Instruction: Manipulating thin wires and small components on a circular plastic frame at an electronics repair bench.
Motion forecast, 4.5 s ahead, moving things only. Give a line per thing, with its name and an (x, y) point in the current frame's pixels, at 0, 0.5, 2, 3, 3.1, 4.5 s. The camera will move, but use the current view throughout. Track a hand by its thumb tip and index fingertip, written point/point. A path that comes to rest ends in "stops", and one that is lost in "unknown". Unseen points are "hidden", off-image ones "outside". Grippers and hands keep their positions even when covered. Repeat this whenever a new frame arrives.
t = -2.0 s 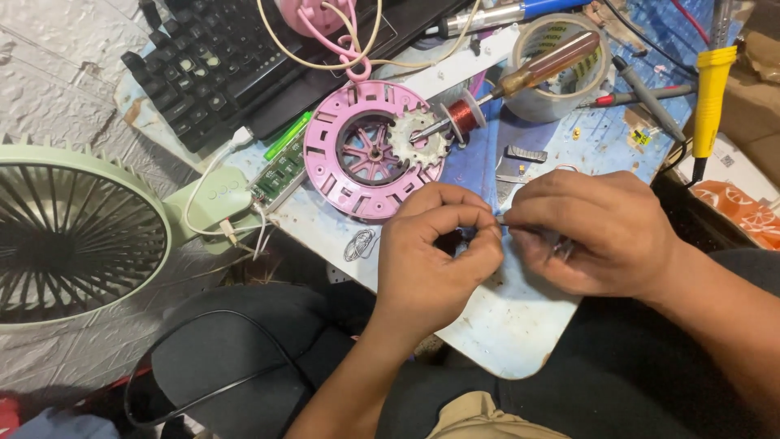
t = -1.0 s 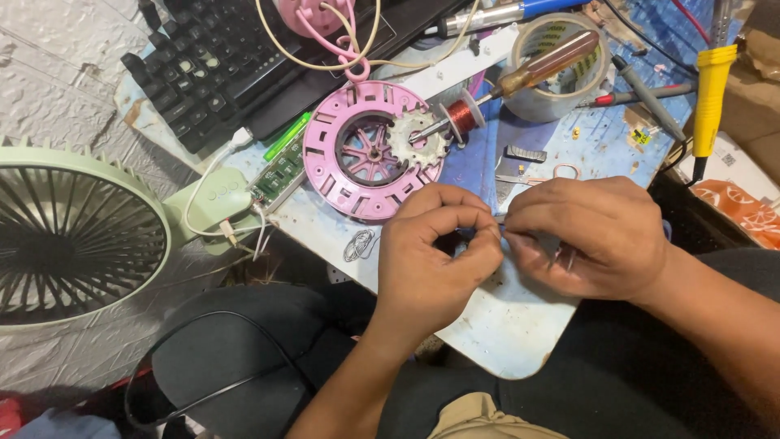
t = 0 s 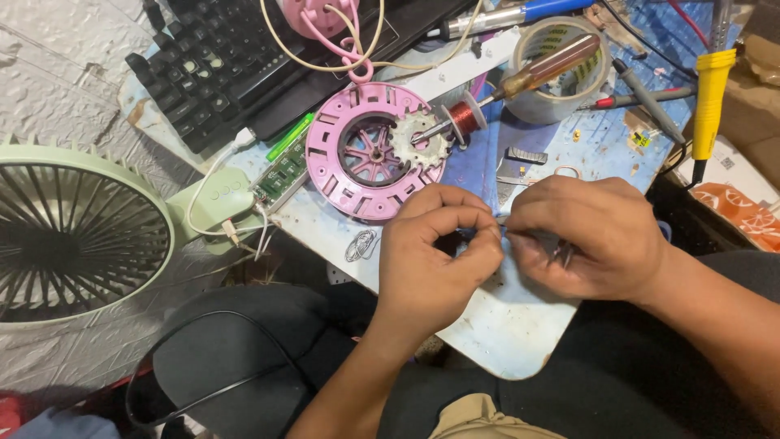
pink-handled metal tweezers: (562, 252) (557, 261) (560, 221) (569, 212) stops
thin copper wire: (502, 226) (501, 225) (493, 220) (493, 214) stops
left hand: (488, 234)/(498, 236) (488, 233)/(498, 234) (483, 217)/(488, 216) (476, 212)/(481, 212) stops
right hand: (516, 234)/(509, 224) (513, 240)/(504, 228) (504, 233)/(513, 184) (510, 213)/(516, 185) stops

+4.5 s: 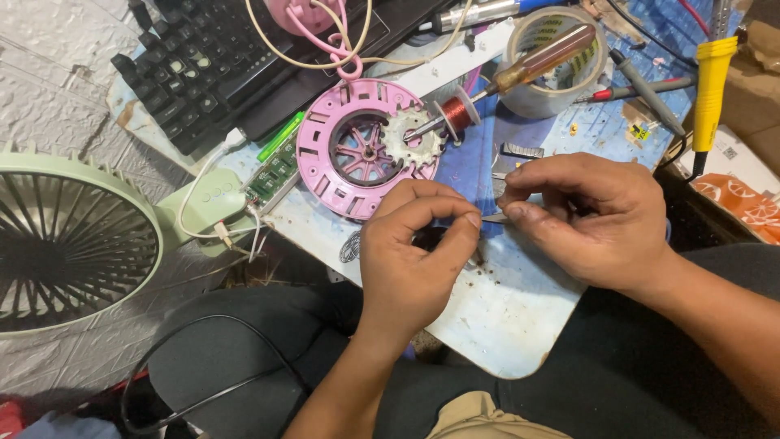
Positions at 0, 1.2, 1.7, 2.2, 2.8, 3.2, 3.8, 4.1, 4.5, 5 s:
pink-handled metal tweezers: (570, 209) (572, 209) (573, 218) (548, 222) (552, 210) (551, 210) (551, 209) (566, 222) (559, 221) (555, 221)
left hand: (472, 215)/(477, 217) (470, 215)/(479, 206) (469, 212)/(479, 211) (469, 215)/(475, 202) (485, 220)/(488, 206) (486, 222)/(492, 217) (488, 223)/(495, 216) (486, 220)/(491, 213) (486, 220)/(494, 212) (480, 214)/(490, 207)
right hand: (511, 211)/(516, 184) (512, 208)/(519, 176) (503, 218)/(505, 196) (499, 220)/(494, 214) (509, 210)/(505, 213) (507, 211)/(504, 210) (504, 208)/(507, 205) (510, 217)/(512, 216) (506, 218)/(506, 209) (503, 214)/(504, 205)

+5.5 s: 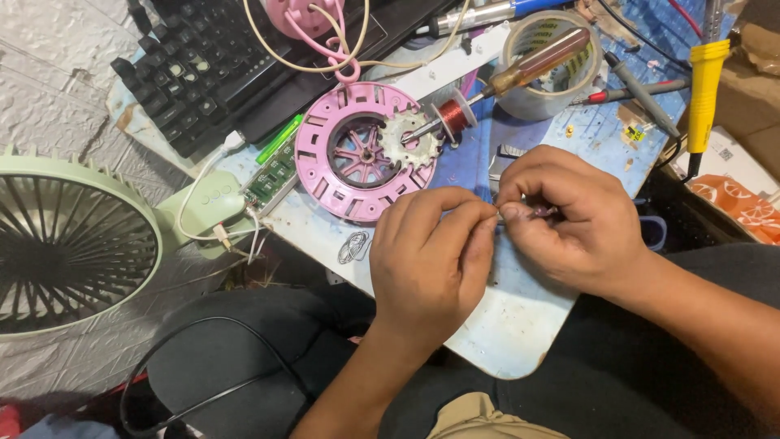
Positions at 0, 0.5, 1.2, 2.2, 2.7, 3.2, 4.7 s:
left hand: (487, 218)/(488, 214) (480, 214)/(484, 208) (475, 211)/(483, 206) (482, 215)/(485, 210) (487, 213)/(493, 190) (478, 216)/(484, 212) (488, 214)/(484, 200)
right hand: (509, 203)/(512, 212) (502, 212)/(506, 200) (497, 214)/(499, 204) (506, 209)/(506, 212) stops

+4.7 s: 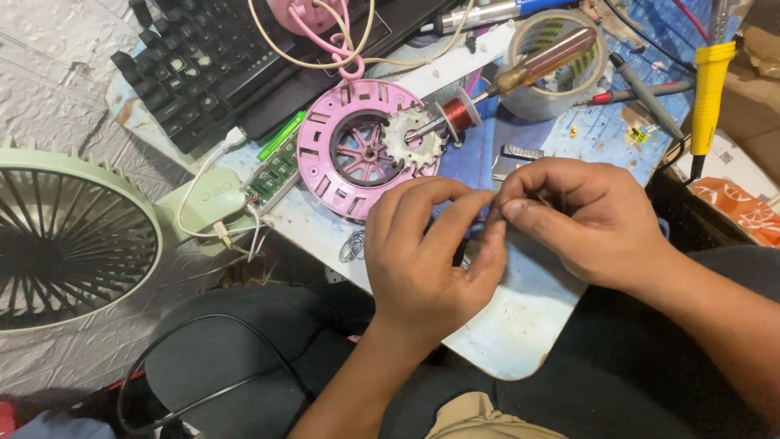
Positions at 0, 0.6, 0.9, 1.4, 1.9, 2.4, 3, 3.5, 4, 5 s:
pink-handled metal tweezers: (548, 201) (544, 199) (539, 204) (508, 201) (506, 203) (504, 206) (503, 207) (503, 208) (503, 212) (558, 247)
thin copper wire: (498, 207) (499, 217) (478, 211) (479, 200) (482, 202) (484, 203) (483, 203) (489, 208) (491, 212) (495, 218)
left hand: (492, 213)/(488, 199) (477, 210)/(486, 214) (463, 210)/(469, 205) (461, 202)/(471, 202) (467, 208)/(477, 208) (469, 208)/(477, 211) (466, 208)/(475, 217) (475, 217)/(485, 225) (480, 219)/(488, 227) (483, 220)/(487, 226)
right hand: (510, 207)/(504, 208) (510, 213)/(508, 211) (521, 206)/(490, 173) (497, 210)/(487, 186) (494, 210)/(488, 192) (497, 210)/(489, 202) (497, 215)/(491, 188) (517, 192)/(490, 196) (515, 196)/(485, 202) (510, 226)/(500, 209)

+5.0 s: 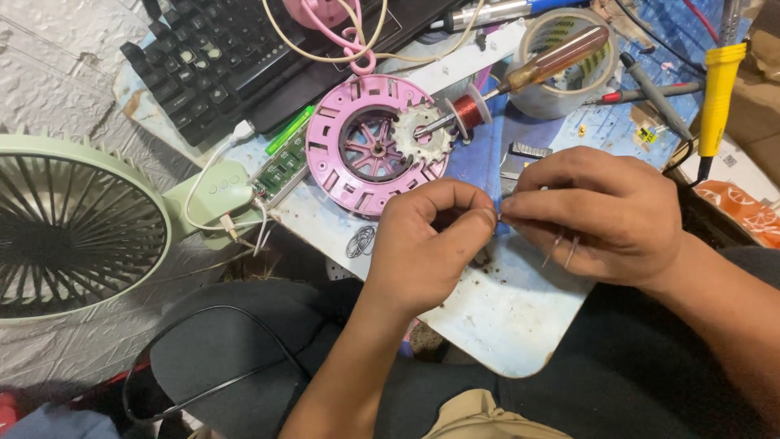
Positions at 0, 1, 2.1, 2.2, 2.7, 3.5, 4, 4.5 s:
pink-handled metal tweezers: (563, 244) (572, 235) (570, 231) (571, 230) (560, 231) (570, 223) (566, 220) hidden
right hand: (515, 222)/(505, 206) (518, 218)/(508, 199) (513, 218)/(509, 206) (512, 218)/(508, 205) (516, 214)/(512, 215) (514, 216)/(513, 205) (516, 208)/(516, 215) (528, 204)/(518, 199)

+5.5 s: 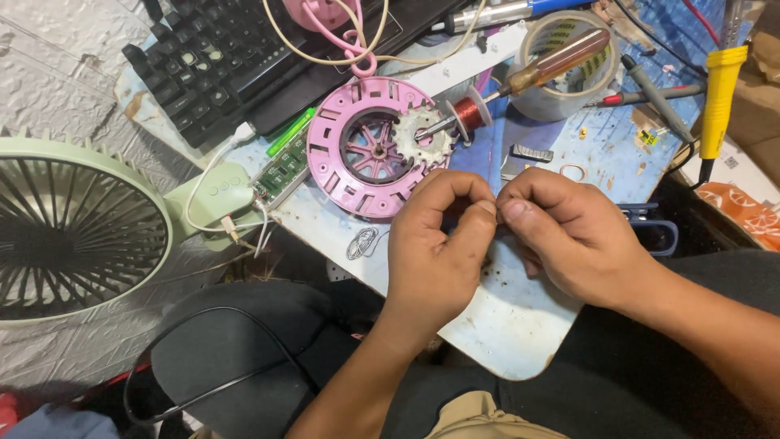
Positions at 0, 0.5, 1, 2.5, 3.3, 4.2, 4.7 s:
pink-handled metal tweezers: hidden hidden hidden (506, 172) (554, 147) stops
thin copper wire: (497, 204) (495, 202) (496, 205) (484, 207) (507, 214) (512, 213) (510, 219)
left hand: (484, 206)/(490, 209) (480, 205)/(486, 212) (482, 205)/(488, 210) (475, 206)/(482, 209) (494, 213)/(497, 219) (495, 214)/(499, 217) (496, 222)/(503, 227)
right hand: (510, 205)/(507, 231) (506, 202)/(509, 233) (510, 207)/(507, 235) (514, 177)/(518, 163) (517, 211)/(508, 198) (528, 211)/(516, 197) (515, 217)/(513, 218)

